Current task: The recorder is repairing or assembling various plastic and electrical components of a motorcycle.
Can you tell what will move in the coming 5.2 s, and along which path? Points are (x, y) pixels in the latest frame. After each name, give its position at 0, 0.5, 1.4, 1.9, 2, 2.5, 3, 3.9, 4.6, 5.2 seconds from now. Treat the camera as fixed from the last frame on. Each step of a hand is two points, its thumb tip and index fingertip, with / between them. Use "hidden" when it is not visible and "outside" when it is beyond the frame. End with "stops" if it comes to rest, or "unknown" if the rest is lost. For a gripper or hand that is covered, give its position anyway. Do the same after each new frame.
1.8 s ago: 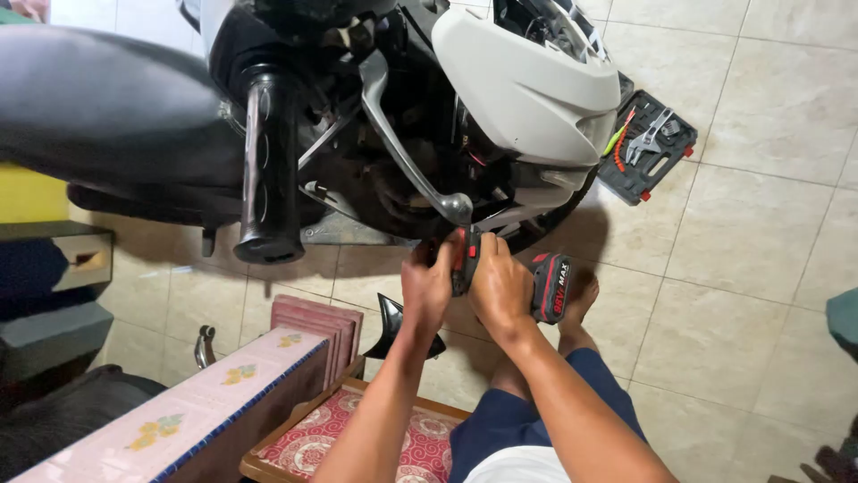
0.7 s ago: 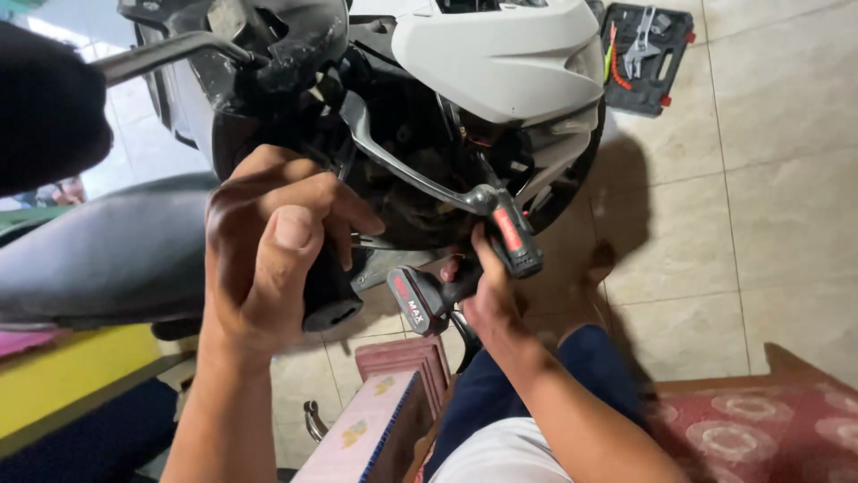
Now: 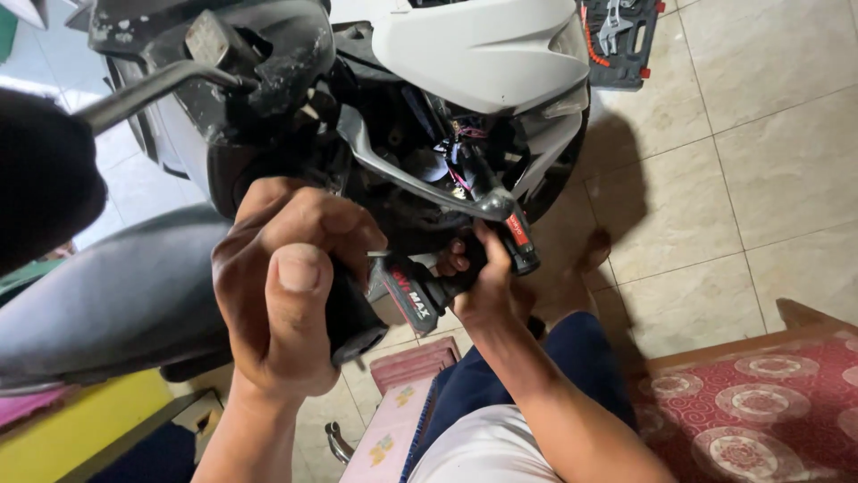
black and red cordless drill: (479, 258) (476, 251) (491, 242) (503, 247) (497, 247) (478, 283) (480, 288) (482, 288) (514, 285) (548, 329)
black scooter handlebar assembly: (228, 91) (229, 88) (238, 94) (305, 95) (291, 93) (207, 142) (278, 140) stops
left hand: (312, 254)/(364, 241) (314, 222)/(363, 232) (330, 230)/(363, 239) (407, 217)/(398, 226) (390, 251)/(380, 253) (295, 373)/(298, 342) (429, 225)/(418, 217) (448, 96)/(449, 111) (481, 117)/(479, 138) (477, 121)/(472, 117)
right hand: (481, 223)/(467, 234) (479, 209)/(464, 221) (483, 214)/(470, 238) (497, 221)/(479, 230) (493, 219)/(477, 245) (478, 249)/(463, 259) (462, 255)/(446, 265) (476, 256)/(467, 270) (504, 259)/(496, 274) (513, 334)/(525, 312)

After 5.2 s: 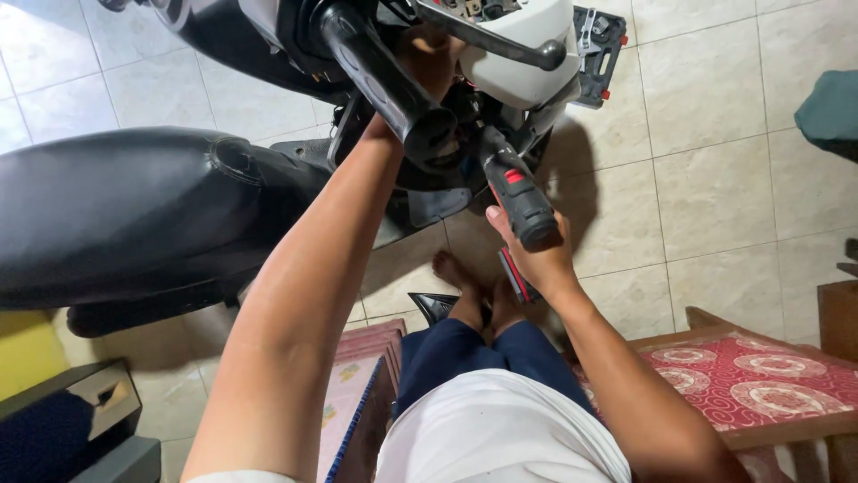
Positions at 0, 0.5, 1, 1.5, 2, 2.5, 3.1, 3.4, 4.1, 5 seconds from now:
black and red cordless drill: (520, 208) (520, 207) (593, 202) (635, 164) (594, 78) (591, 91) (576, 73) (566, 76) (561, 82) (561, 82)
long metal ring wrench: hidden hidden hidden hidden hidden hidden (584, 63) (584, 63) (578, 57) outside
left hand: (465, 26)/(459, 28) (441, 38)/(444, 34) (384, 99)/(377, 110) (369, 136)/(331, 141) (528, 115)/(504, 99) (593, 116)/(573, 105) (595, 84)/(577, 86) (590, 91)/(573, 93) (588, 84)/(573, 86) (476, 66)/(487, 50)
right hand: (490, 210)/(500, 197) (492, 215)/(507, 225) (578, 214)/(587, 174) (613, 185)/(632, 142) (601, 120)/(599, 71) (602, 137)/(596, 108) (583, 127)/(582, 94) (573, 106)/(587, 108) (588, 79)/(590, 63) (514, 14)/(508, 25)

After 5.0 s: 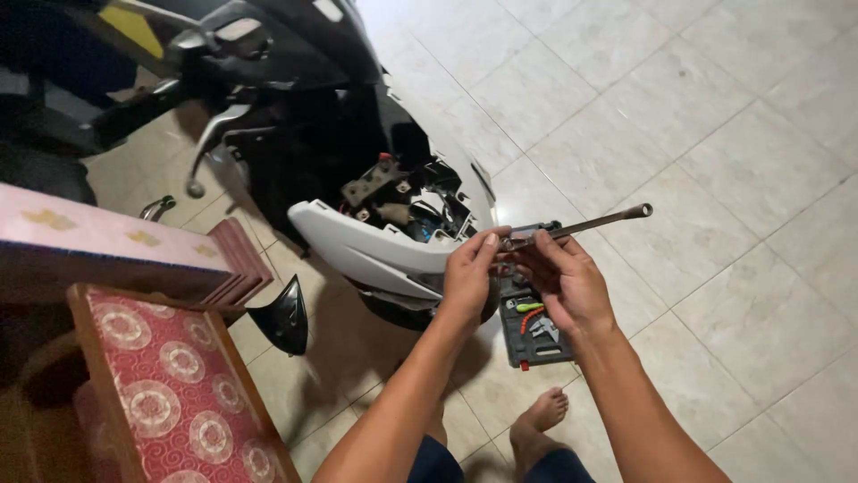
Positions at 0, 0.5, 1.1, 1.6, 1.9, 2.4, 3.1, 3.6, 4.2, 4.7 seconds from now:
long metal ring wrench: (579, 227) (497, 260) (352, 275) (327, 283) (368, 279) (415, 285) (378, 280) (406, 239) (426, 221) (413, 208)
left hand: (493, 238)/(509, 233) (404, 261)/(414, 262) (341, 264)/(360, 262) (303, 226)/(324, 232) (367, 225)/(383, 239) (441, 230)/(447, 239) (392, 226)/(403, 233) (398, 202)/(409, 207) (387, 232)/(398, 226) (427, 228)/(445, 225)
right hand: (546, 234)/(536, 237) (460, 261)/(456, 265) (354, 272)/(353, 271) (387, 257)/(421, 243) (432, 263)/(447, 196) (439, 235)/(462, 165) (411, 270)/(417, 215) (411, 255)/(432, 219) (442, 242)/(452, 238) (425, 214)/(437, 211)

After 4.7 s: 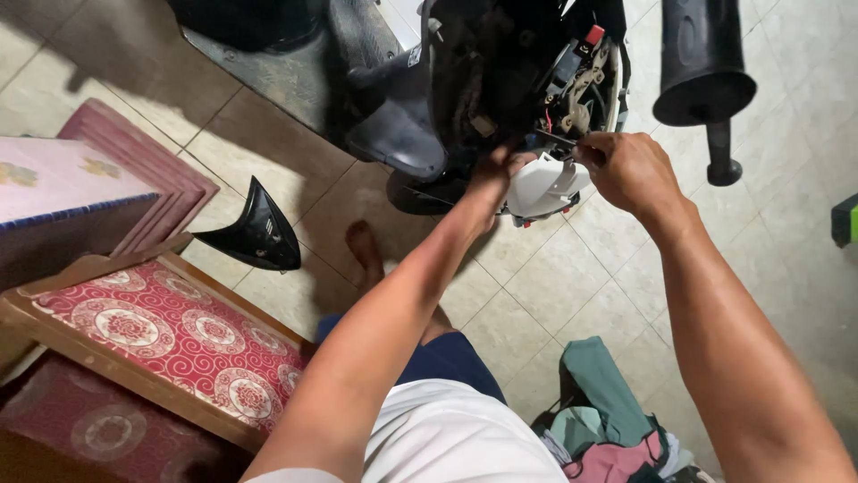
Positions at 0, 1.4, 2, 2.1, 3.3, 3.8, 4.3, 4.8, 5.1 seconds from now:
long metal ring wrench: (568, 142) (567, 154) (564, 162) (564, 162) (559, 153) (556, 156) (562, 148) (560, 155) (573, 156)
left hand: (517, 152)/(532, 150) (533, 172)/(532, 159) (514, 183)/(520, 157) (518, 176)/(521, 160) (522, 164)/(524, 158) (525, 162)/(515, 144) (528, 161)/(513, 137) (522, 159)/(523, 153) (521, 166)/(523, 159)
right hand: (577, 151)/(581, 146) (577, 158)/(591, 190) (583, 153)/(593, 171) (587, 157)/(597, 169) (576, 163)/(578, 155) (575, 169)/(577, 166) (582, 154)/(578, 147) (572, 149)/(566, 143) (606, 162)/(603, 159)

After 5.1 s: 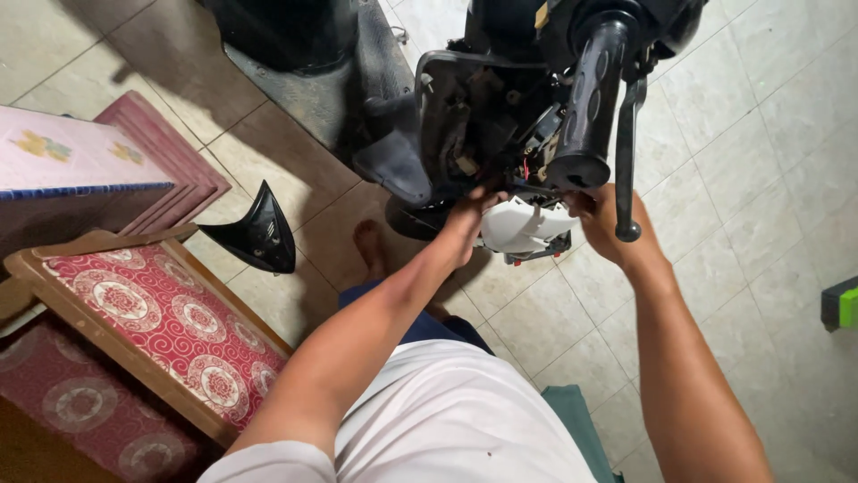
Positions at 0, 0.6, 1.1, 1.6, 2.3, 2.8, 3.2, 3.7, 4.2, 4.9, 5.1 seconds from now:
long metal ring wrench: (550, 192) (613, 212) (638, 219) (589, 205) (536, 189) (525, 183) (532, 171) (532, 177) (529, 175) (525, 180) (523, 180)
left hand: (505, 197)/(510, 191) (506, 177)/(508, 176) (499, 174)/(493, 168) (495, 173)/(488, 168) (504, 183)/(503, 185) (508, 176)/(512, 178) (507, 173)/(509, 173) (499, 167)/(498, 156) (496, 160)/(494, 154) (495, 174)/(499, 157) (496, 174)/(502, 163)
right hand: (578, 200)/(576, 198) (638, 225)/(635, 217) (655, 230)/(653, 219) (614, 215)/(604, 208) (554, 209)/(554, 203) (547, 199)/(551, 200) (552, 173)/(564, 173) (570, 180)/(568, 182) (559, 189)/(558, 179) (548, 200)/(553, 202) (546, 199)/(552, 204)

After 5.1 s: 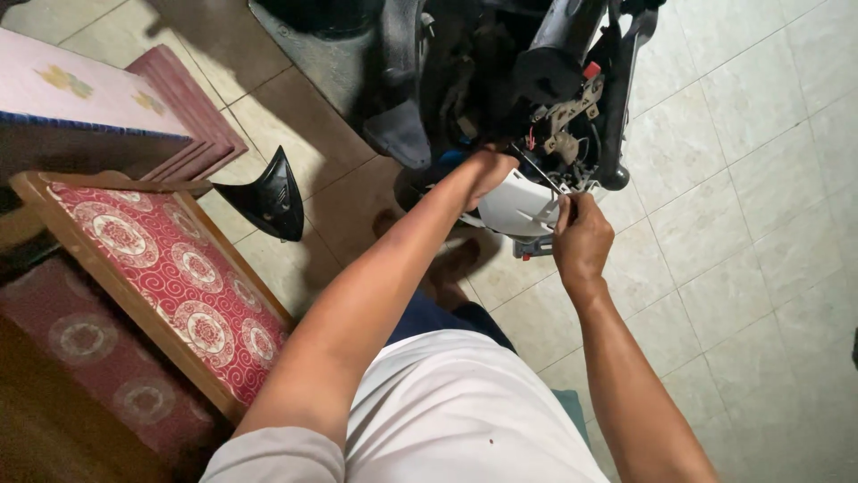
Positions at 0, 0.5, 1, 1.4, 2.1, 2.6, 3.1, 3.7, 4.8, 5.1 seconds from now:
long metal ring wrench: (542, 173) (541, 150) (544, 176) (548, 161) (549, 164) (639, 184) (676, 196) (661, 196) (643, 193) (640, 193)
left hand: (515, 166)/(522, 156) (522, 161)/(519, 155) (518, 167)/(523, 169) (521, 168)/(525, 169) (521, 167)/(525, 164) (493, 140)/(488, 146) (487, 106)/(493, 117) (482, 104)/(492, 109) (483, 146)/(487, 155) (485, 150)/(487, 159)
right hand: (563, 195)/(568, 201) (552, 141)/(562, 136) (569, 199)/(575, 192) (566, 168)/(562, 145) (571, 189)/(563, 167) (674, 198)/(662, 189) (706, 210)/(692, 199) (696, 208)/(680, 199) (674, 202)/(659, 193) (666, 200)/(651, 190)

